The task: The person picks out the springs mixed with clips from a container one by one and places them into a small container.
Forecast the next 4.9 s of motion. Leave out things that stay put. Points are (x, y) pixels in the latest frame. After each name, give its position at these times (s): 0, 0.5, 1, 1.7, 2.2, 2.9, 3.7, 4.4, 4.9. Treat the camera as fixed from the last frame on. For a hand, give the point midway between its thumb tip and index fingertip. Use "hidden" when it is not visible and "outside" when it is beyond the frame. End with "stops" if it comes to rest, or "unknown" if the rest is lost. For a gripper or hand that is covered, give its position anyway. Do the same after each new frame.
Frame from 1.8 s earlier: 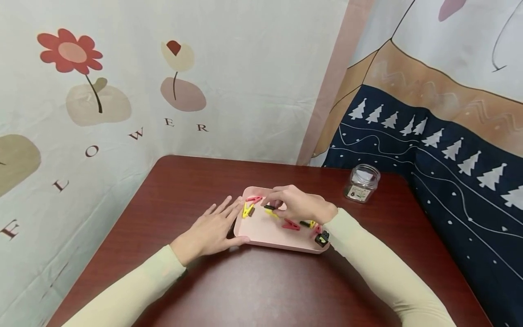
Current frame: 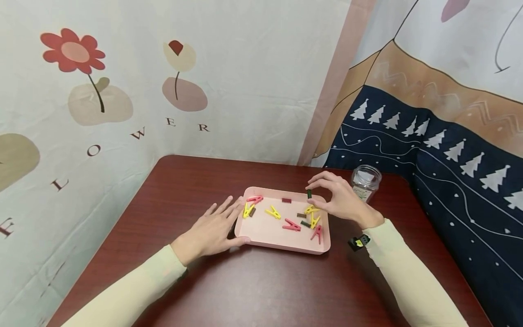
dark green spring: (309, 193) (325, 187) (340, 179) (355, 174) (368, 172) (370, 172) hidden hidden hidden
right hand: (301, 197) (317, 189) (332, 180) (347, 176) (360, 172) stops

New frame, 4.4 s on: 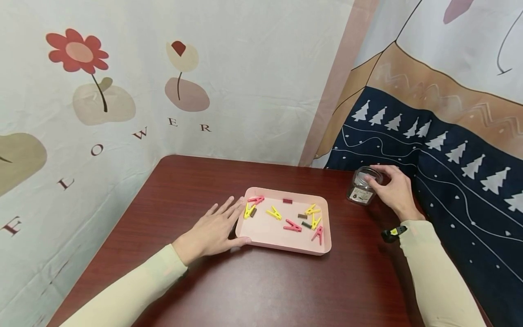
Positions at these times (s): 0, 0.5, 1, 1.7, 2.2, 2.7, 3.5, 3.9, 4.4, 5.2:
right hand: (362, 172) (363, 172) (360, 173) (352, 174) (346, 176) (339, 180) (328, 189) (322, 195) (315, 203) (305, 213)

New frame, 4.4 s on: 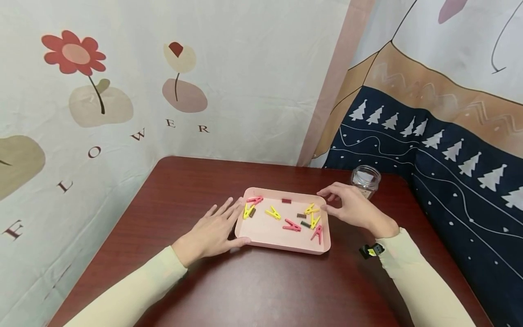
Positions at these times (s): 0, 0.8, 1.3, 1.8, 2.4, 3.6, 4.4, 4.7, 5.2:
dark green spring: (306, 224) (306, 224) (306, 224) (306, 224) (306, 224) (302, 223) (303, 218) (302, 214) (301, 213)
right hand: (314, 203) (304, 212) (299, 216) (295, 222) (293, 225) (293, 227) (285, 217) (287, 216) (290, 218)

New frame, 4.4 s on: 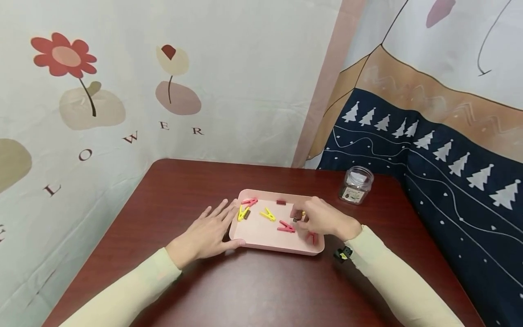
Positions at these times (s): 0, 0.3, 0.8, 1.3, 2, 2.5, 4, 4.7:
dark green spring: (297, 219) (296, 215) (295, 214) (294, 214) (296, 209) (307, 196) (352, 170) (359, 169)
right hand: (280, 218) (282, 217) (285, 219) (284, 218) (287, 215) (300, 201) (345, 171) (354, 170)

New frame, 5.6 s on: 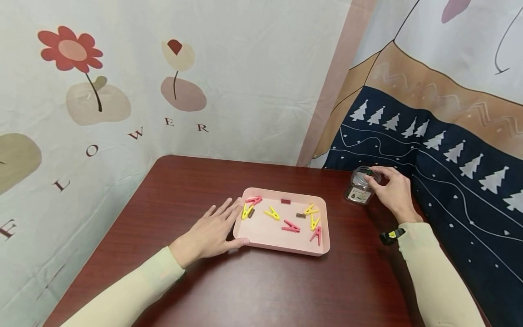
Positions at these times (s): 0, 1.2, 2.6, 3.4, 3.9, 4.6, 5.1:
right hand: (362, 173) (363, 172) (355, 173) (340, 179) (331, 184) (317, 193) (305, 205)

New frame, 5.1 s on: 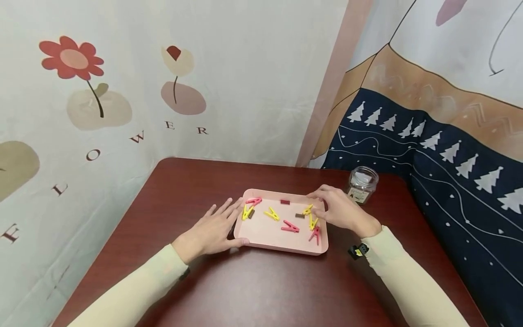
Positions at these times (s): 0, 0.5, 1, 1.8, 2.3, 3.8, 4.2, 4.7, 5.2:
brown spring: (300, 215) (300, 215) (300, 215) (299, 215) (300, 213) (295, 209) (300, 207) (311, 200) (323, 193)
right hand: (303, 206) (295, 217) (290, 220) (288, 220) (282, 213) (287, 213) (292, 211) (304, 203) (316, 195)

